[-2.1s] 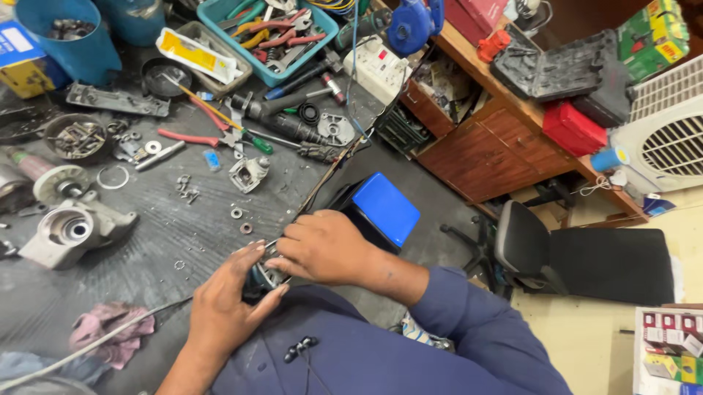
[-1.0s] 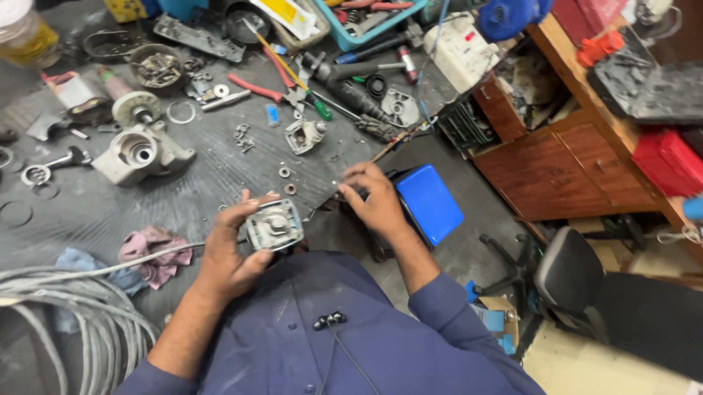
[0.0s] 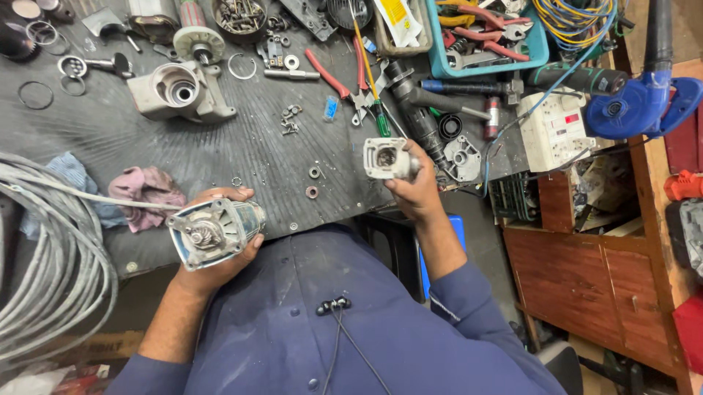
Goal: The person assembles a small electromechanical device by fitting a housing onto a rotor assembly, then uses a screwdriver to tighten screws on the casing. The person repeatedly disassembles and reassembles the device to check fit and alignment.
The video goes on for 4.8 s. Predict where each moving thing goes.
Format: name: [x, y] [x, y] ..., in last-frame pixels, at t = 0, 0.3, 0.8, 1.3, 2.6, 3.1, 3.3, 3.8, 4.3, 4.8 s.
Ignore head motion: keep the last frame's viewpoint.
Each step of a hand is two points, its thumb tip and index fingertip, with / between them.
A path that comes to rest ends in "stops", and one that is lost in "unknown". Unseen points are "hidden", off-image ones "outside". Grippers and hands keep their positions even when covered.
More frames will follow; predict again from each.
blue angle grinder motor body: [218, 230] [263, 216] [278, 214] [287, 208] [92, 292] outside outside outside [30, 297] [93, 258]
silver grinder gear housing: [389, 159] [406, 158] [408, 174] [403, 179] [58, 280] outside outside outside outside outside
left hand: [261, 236]/[233, 194] [292, 224]/[259, 180] [288, 227]/[265, 191] [289, 227]/[274, 187] [129, 289]/[99, 224] outside outside outside outside outside
right hand: [383, 182]/[388, 141] [418, 173]/[405, 147] [423, 189]/[405, 164] [394, 199]/[399, 161] [81, 322]/[84, 220] outside outside outside [9, 312]/[89, 169] [56, 271]/[113, 152]

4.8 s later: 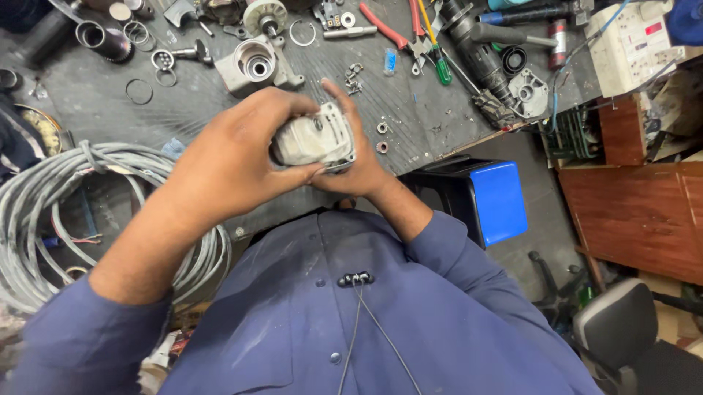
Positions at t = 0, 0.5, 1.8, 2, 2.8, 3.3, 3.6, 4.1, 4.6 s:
blue angle grinder motor body: [327, 168] [333, 182] [314, 174] [313, 179] [380, 127] [359, 125] [365, 130] [357, 134] [353, 136]
silver grinder gear housing: [314, 139] [330, 155] [319, 196] [314, 205] [382, 127] [364, 94] [362, 104] [353, 109] [349, 116]
small metal clip: [354, 87] [354, 87] [354, 87] [354, 87] [346, 57] [342, 113] [352, 115] [346, 125] [333, 138]
left hand: [319, 170]/[315, 110] [327, 183]/[334, 129] [283, 170]/[287, 125] [314, 109]/[318, 86] [345, 52]/[338, 49] [336, 128]/[330, 112] [348, 126]/[341, 110] [346, 137]/[336, 124] [334, 142]/[321, 136]
right hand: [307, 179]/[332, 84] [311, 191]/[330, 99] [339, 225]/[333, 168] [329, 232]/[325, 178] [402, 152]/[390, 98] [383, 118]/[371, 73] [378, 131]/[372, 81] [371, 134]/[359, 82] [368, 143]/[353, 89]

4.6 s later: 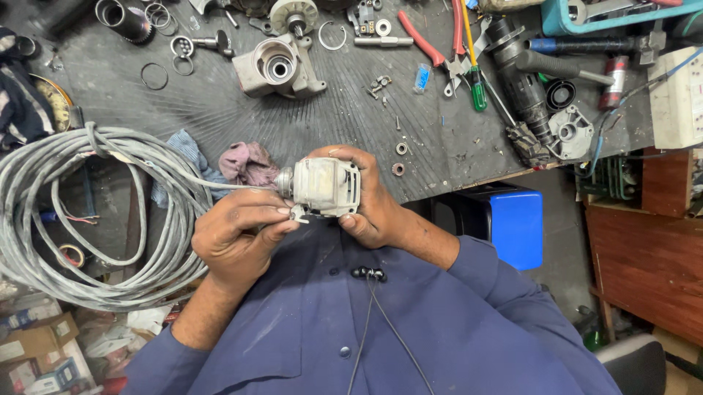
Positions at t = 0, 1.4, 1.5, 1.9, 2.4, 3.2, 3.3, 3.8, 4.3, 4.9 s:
blue angle grinder motor body: [326, 211] [335, 205] [335, 204] [339, 214] [345, 218] [348, 227] [349, 227] [346, 235] [333, 260] [335, 254]
silver grinder gear housing: [324, 185] [333, 170] [336, 169] [338, 182] [341, 190] [346, 199] [346, 198] [345, 209] [335, 248] [338, 252]
small metal clip: [298, 214] [326, 202] [325, 202] [331, 214] [331, 221] [331, 231] [331, 232] [328, 240] hidden hidden
left hand: [299, 219]/[282, 211] [317, 210]/[308, 201] [316, 208]/[311, 202] [326, 219]/[313, 209] [323, 226]/[313, 220] [337, 238]/[316, 221] [336, 237]/[317, 222] [333, 247]/[311, 232] [339, 289]/[329, 247] [352, 304]/[327, 214]
right hand: [342, 223]/[336, 151] [347, 208]/[345, 139] [349, 207]/[347, 139] [352, 225]/[346, 148] [375, 215]/[345, 151] [372, 232]/[350, 161] [371, 229]/[349, 161] [361, 242]/[354, 175] [342, 278]/[342, 196] [345, 277]/[348, 208]

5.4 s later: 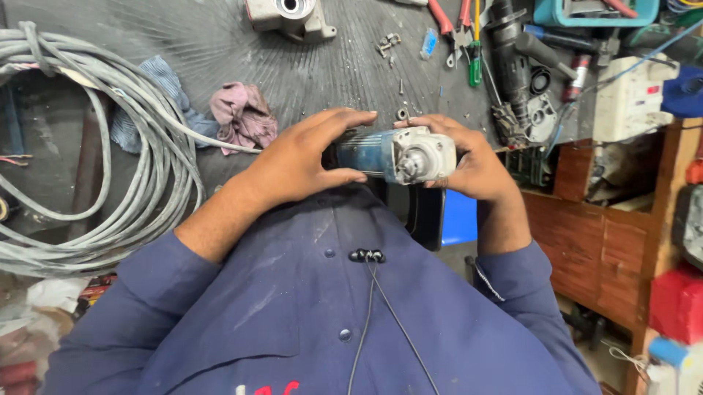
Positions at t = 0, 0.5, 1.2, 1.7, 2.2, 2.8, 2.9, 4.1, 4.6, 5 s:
blue angle grinder motor body: [368, 154] [343, 166] [309, 176] [311, 166] [371, 152] [375, 134] [373, 134] [326, 190] [334, 182] [336, 175]
silver grinder gear housing: [422, 156] [398, 173] [325, 223] [318, 206] [387, 148] [408, 126] [404, 129] [332, 166] [341, 157] [344, 147]
small metal clip: hidden hidden hidden hidden hidden hidden hidden [318, 195] [326, 184] [327, 172]
left hand: [360, 183]/[371, 115] [323, 203]/[345, 133] [293, 206]/[310, 149] [302, 193]/[313, 137] [354, 171]/[370, 115] [394, 181]/[390, 153] [397, 183]/[391, 157] [313, 195]/[299, 190] [324, 189]/[309, 184] [321, 174]/[307, 166]
right hand: [418, 192]/[407, 127] [385, 191]/[382, 149] [346, 232]/[384, 135] [341, 222]/[377, 118] [410, 176]/[407, 107] [413, 159]/[417, 112] [410, 166]/[413, 113] [334, 206]/[357, 134] [337, 196]/[351, 126] [337, 187]/[358, 113]

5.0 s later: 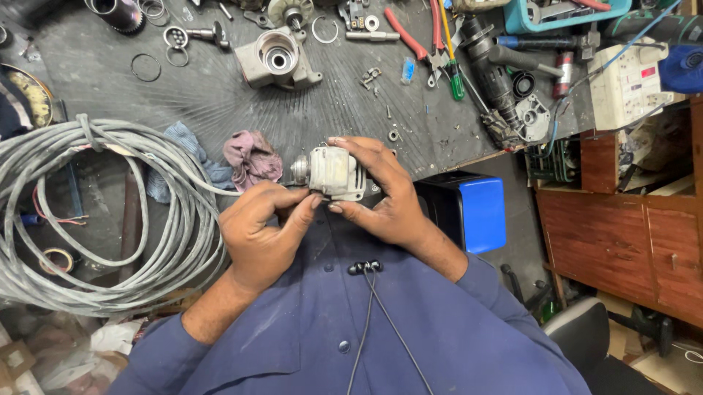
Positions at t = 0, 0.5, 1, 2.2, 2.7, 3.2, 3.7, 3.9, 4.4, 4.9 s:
blue angle grinder motor body: [330, 197] [319, 196] [328, 192] [338, 171] [352, 175] [345, 177] [352, 180] [356, 187] [357, 195] [358, 205]
silver grinder gear housing: [333, 172] [323, 170] [331, 166] [388, 149] [411, 133] [378, 122] [353, 142] stops
small metal clip: [319, 195] [306, 193] [314, 190] [262, 133] [277, 125] stops
left hand: [316, 198]/[303, 192] [308, 193]/[295, 193] [315, 199]/[300, 185] [264, 138]/[256, 133] [316, 190]/[309, 136] [336, 207]/[333, 147] [339, 213]/[338, 154] [341, 218]/[345, 161] [347, 235]/[338, 166] [345, 244]/[345, 192]
right hand: [333, 208]/[341, 141] [323, 207]/[332, 140] [329, 202]/[339, 137] [424, 158]/[381, 117] [446, 133]/[396, 110] [394, 127]/[385, 98] [347, 156]/[347, 119] [354, 226]/[346, 151] [327, 218]/[333, 163] [331, 231]/[334, 175]

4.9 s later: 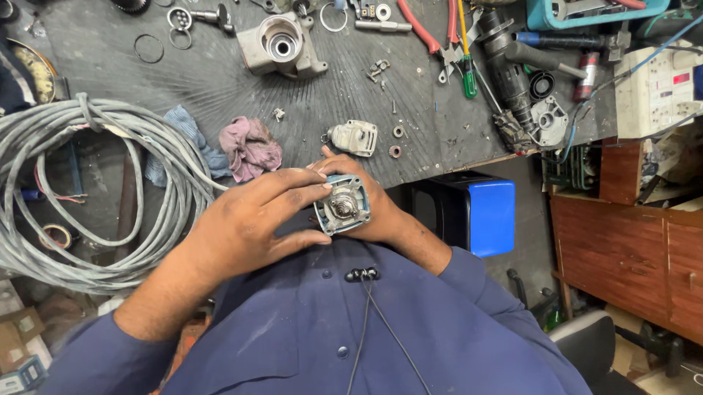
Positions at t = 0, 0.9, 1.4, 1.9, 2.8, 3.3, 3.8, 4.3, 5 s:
blue angle grinder motor body: [342, 204] [340, 224] [323, 194] [330, 195] [322, 191] [272, 189] [273, 197] [273, 187] [269, 192]
silver grinder gear housing: [353, 137] [353, 137] [353, 137] [353, 137] [353, 137] [345, 137] [381, 153] [309, 177] [308, 175]
left hand: [322, 244]/[323, 191] [322, 257]/[354, 200] [307, 234]/[330, 160] [320, 222]/[298, 167] [319, 219]/[309, 155] [281, 223]/[265, 157] [275, 229]/[266, 165] [286, 217]/[275, 151] [283, 219]/[282, 150]
right hand: [316, 228]/[320, 171] [319, 232]/[303, 180] [310, 217]/[317, 151] [304, 202]/[311, 165] [310, 206]/[303, 154] [345, 164]/[350, 114] [361, 178]/[373, 124] [284, 213]/[286, 147] [281, 227]/[296, 156]

